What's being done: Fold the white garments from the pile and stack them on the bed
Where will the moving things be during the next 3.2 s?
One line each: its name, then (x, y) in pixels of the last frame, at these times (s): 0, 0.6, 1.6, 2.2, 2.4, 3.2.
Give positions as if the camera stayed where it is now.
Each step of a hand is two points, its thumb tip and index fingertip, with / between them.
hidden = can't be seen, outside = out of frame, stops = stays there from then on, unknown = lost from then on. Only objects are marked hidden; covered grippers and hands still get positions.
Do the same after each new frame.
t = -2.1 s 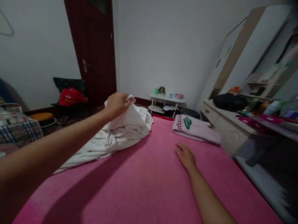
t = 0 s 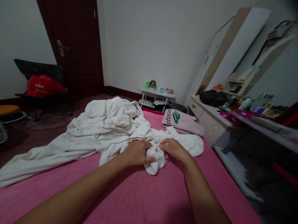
white long-sleeved shirt: (158, 142) (150, 139) (152, 146) (156, 147) (157, 160) (147, 173)
left hand: (154, 159)/(151, 151) (132, 124)/(129, 119) (159, 180)/(166, 189) (162, 158)/(166, 160) (142, 141)/(150, 140) unknown
right hand: (159, 146)/(160, 148) (157, 145)/(159, 135) (162, 138)/(160, 140) (168, 149)/(168, 149) (176, 149)/(177, 151) (151, 169)/(150, 173)

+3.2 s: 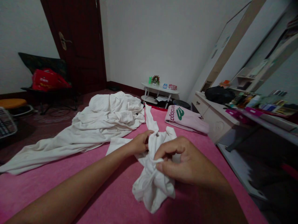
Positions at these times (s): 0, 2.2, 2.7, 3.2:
white long-sleeved shirt: (154, 168) (163, 136) (163, 136) (157, 142)
right hand: (158, 164)/(157, 168) (211, 124)/(212, 127) (213, 125)/(216, 130) (178, 126)/(181, 127)

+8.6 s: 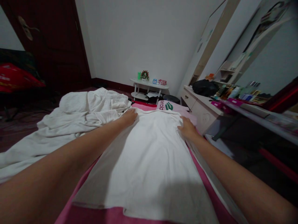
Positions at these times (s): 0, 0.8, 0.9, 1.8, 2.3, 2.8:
white long-sleeved shirt: (151, 162) (151, 159) (150, 161) (155, 178) (151, 177) (156, 164)
right hand: (179, 126)/(179, 117) outside/(183, 193) (216, 223)/(184, 193) outside (160, 139)/(154, 131) (166, 126)/(166, 119)

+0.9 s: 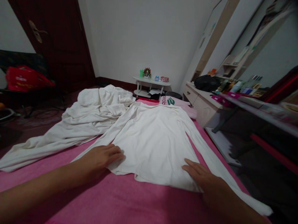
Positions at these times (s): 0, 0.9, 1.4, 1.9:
white long-sleeved shirt: (155, 143) (160, 157) (156, 158) (159, 150)
right hand: (207, 187)/(183, 167) (222, 205)/(210, 201) (163, 127)/(158, 121) (169, 118)/(168, 112)

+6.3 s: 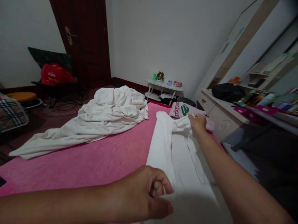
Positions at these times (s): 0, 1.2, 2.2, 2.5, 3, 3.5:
white long-sleeved shirt: (179, 162) (174, 165) (185, 170) (183, 167) (180, 165) (183, 166)
left hand: (175, 216)/(170, 197) (170, 152)/(168, 139) stops
right hand: (189, 115)/(189, 117) (160, 121)/(159, 117) (205, 151)/(208, 153) (192, 132)/(189, 132) (184, 126)/(182, 127) (234, 134)/(231, 133)

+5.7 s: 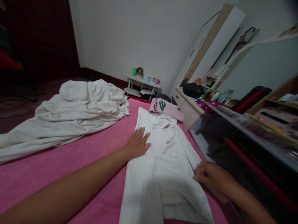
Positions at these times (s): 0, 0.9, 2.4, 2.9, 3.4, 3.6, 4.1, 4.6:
white long-sleeved shirt: (163, 162) (161, 157) (158, 146) (160, 147) (159, 148) (159, 150) (161, 151) (159, 146)
left hand: (150, 144)/(149, 134) (150, 143)/(149, 133) (150, 143)/(156, 143) (147, 138)/(153, 138) (142, 132)/(146, 128) (142, 133)/(147, 128) (148, 140)/(152, 132) (146, 120)/(146, 120)
right hand: (196, 176)/(198, 179) (205, 118)/(206, 117) (136, 98)/(135, 95) unknown

